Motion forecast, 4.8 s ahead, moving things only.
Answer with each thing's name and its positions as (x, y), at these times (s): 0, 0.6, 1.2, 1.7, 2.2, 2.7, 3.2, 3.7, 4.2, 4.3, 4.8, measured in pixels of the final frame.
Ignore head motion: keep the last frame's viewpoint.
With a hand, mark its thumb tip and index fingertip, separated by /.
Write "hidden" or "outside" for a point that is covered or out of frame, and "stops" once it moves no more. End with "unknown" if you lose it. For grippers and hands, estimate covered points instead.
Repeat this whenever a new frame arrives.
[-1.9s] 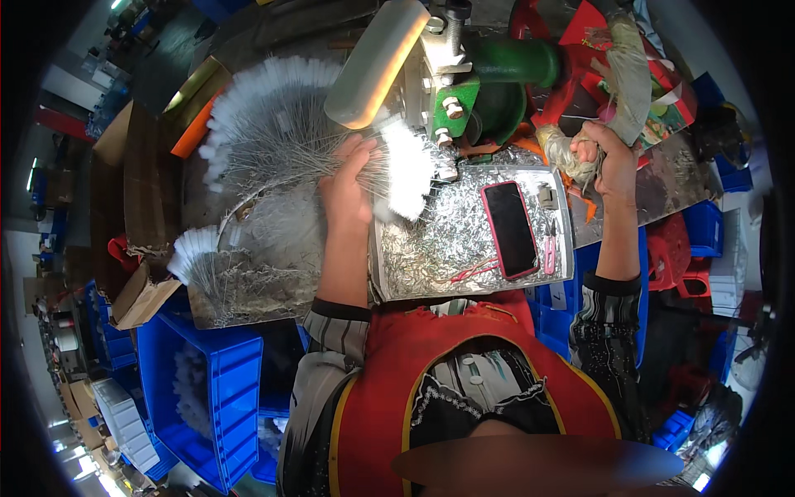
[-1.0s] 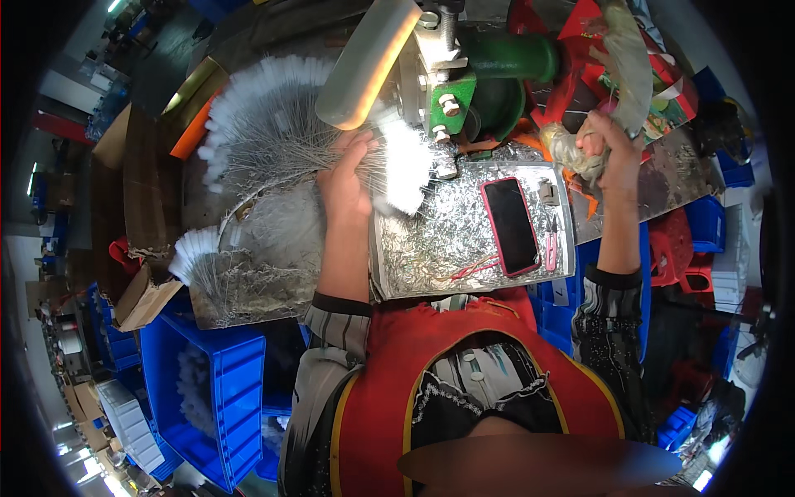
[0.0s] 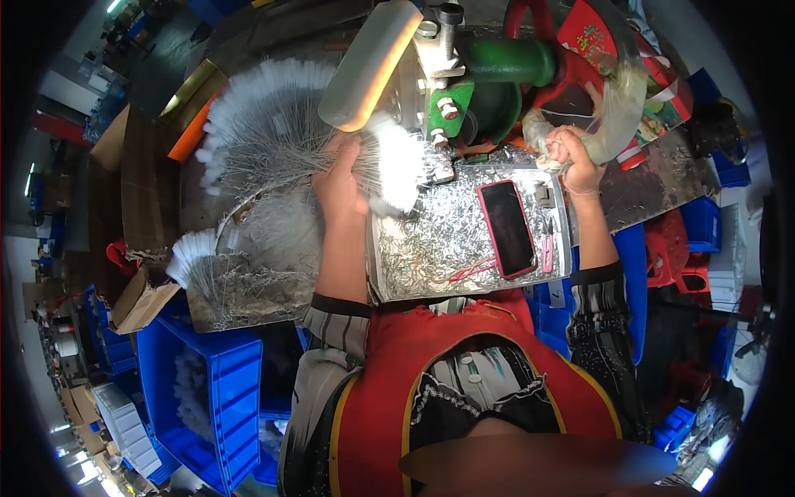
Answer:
tape-wrapped hand press lever: (626, 104) (628, 92) (626, 90) (622, 91) (624, 93) (625, 86) (624, 89) (624, 97) (624, 97) (625, 96) (630, 92)
left hand: (356, 144)/(347, 135) (361, 163)/(360, 148) (360, 156)/(360, 141) (349, 164)/(355, 148) (355, 160)/(349, 144) (353, 152)/(348, 143) stops
right hand: (568, 129)/(565, 141) (584, 120)/(585, 129) (588, 115)/(592, 133) (584, 117)/(584, 128) (582, 119)/(583, 131) (589, 114)/(594, 134) (585, 116)/(585, 129) (578, 125)/(576, 128) (578, 125)/(579, 132) (578, 125)/(578, 126) (588, 119)/(588, 137)

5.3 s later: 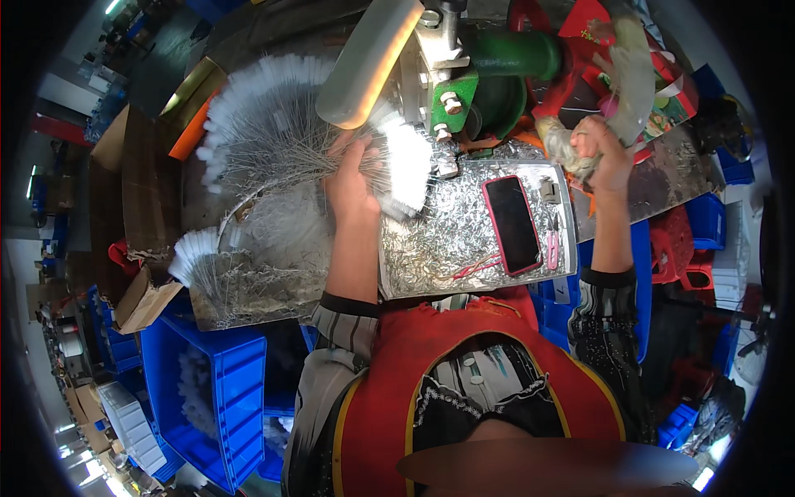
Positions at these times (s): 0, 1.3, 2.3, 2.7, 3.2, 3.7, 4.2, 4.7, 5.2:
left hand: (360, 142)/(350, 132) (369, 137)/(354, 126) (359, 144)/(346, 133) (358, 143)/(347, 133) (374, 150)/(368, 142) (364, 155)/(356, 136) (366, 146)/(360, 137) (369, 152)/(364, 139) (361, 154)/(356, 140)
right hand: (588, 120)/(588, 138) (593, 114)/(593, 131) (589, 117)/(587, 120) (591, 115)/(593, 134) (586, 118)/(584, 123) (587, 118)/(586, 121) (588, 118)/(587, 134) (588, 118)/(588, 136) (594, 113)/(591, 125)

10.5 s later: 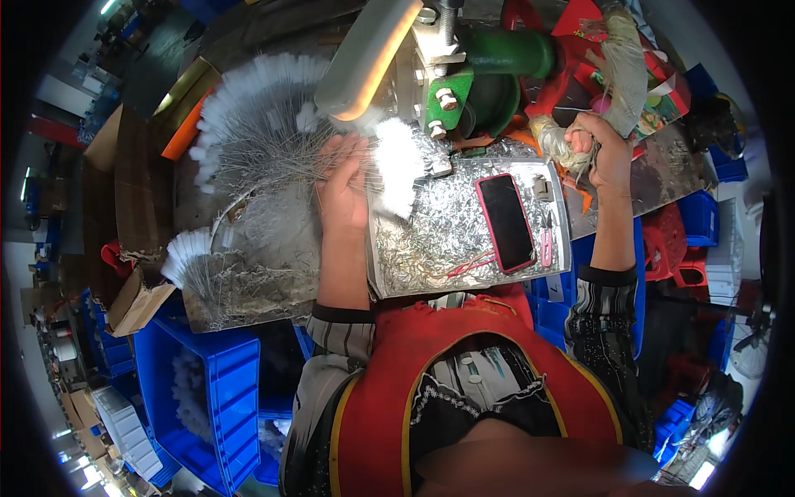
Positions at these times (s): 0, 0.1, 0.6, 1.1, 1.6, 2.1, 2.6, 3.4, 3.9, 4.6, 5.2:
left hand: (356, 159)/(339, 137) (355, 157)/(340, 136) (344, 150)/(339, 142) (346, 145)/(339, 137) (356, 151)/(342, 134) (355, 153)/(338, 135) (351, 152)/(335, 136) (357, 140)/(343, 130) (344, 141)/(337, 134) (344, 136)/(337, 131) (352, 148)/(348, 133)

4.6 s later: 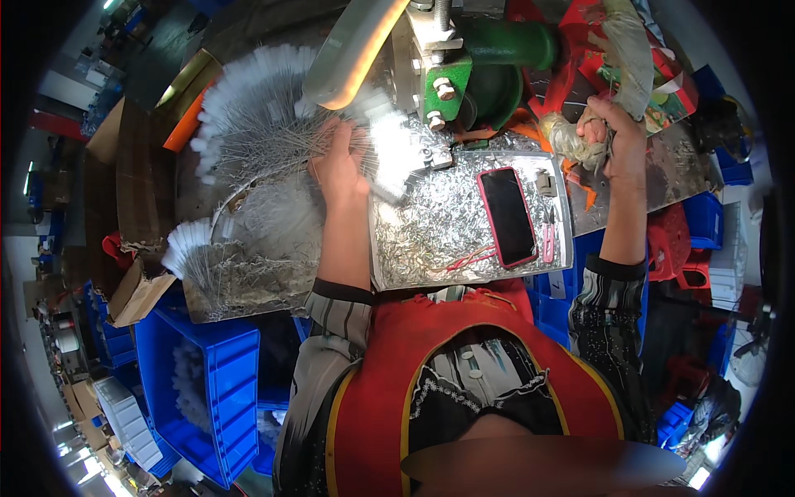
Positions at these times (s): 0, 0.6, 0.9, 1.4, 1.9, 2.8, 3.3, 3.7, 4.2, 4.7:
tape-wrapped hand press lever: (635, 72) (631, 77) (629, 78) (634, 81) (631, 94) (633, 86) (632, 80) stops
left hand: (344, 126)/(337, 122) (352, 138)/(348, 123) (349, 139)/(343, 125) (360, 138)/(352, 126) (361, 133)/(350, 121) (370, 132)/(359, 119) (363, 130)/(353, 118) (365, 125)/(354, 115) (351, 126)/(343, 120) (353, 125)/(344, 119)
right hand: (593, 100)/(594, 118) (590, 102)/(592, 117) (588, 103)/(588, 114) (588, 106)/(584, 114) (577, 119)/(574, 126) (582, 114)/(579, 117) (586, 105)/(584, 115) (587, 107)/(587, 117) (591, 102)/(590, 120) (588, 107)/(585, 119)

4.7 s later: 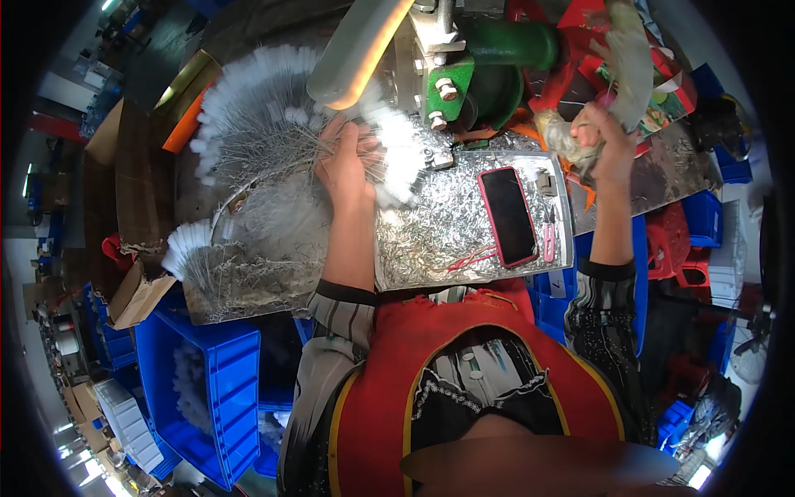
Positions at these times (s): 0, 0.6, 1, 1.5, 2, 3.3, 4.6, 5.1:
left hand: (354, 126)/(344, 120) (356, 130)/(339, 122) (357, 128)/(339, 120) (351, 126)/(336, 121) (351, 125)/(336, 119) (366, 131)/(364, 127) (358, 128)/(357, 124) (358, 127)/(356, 122)

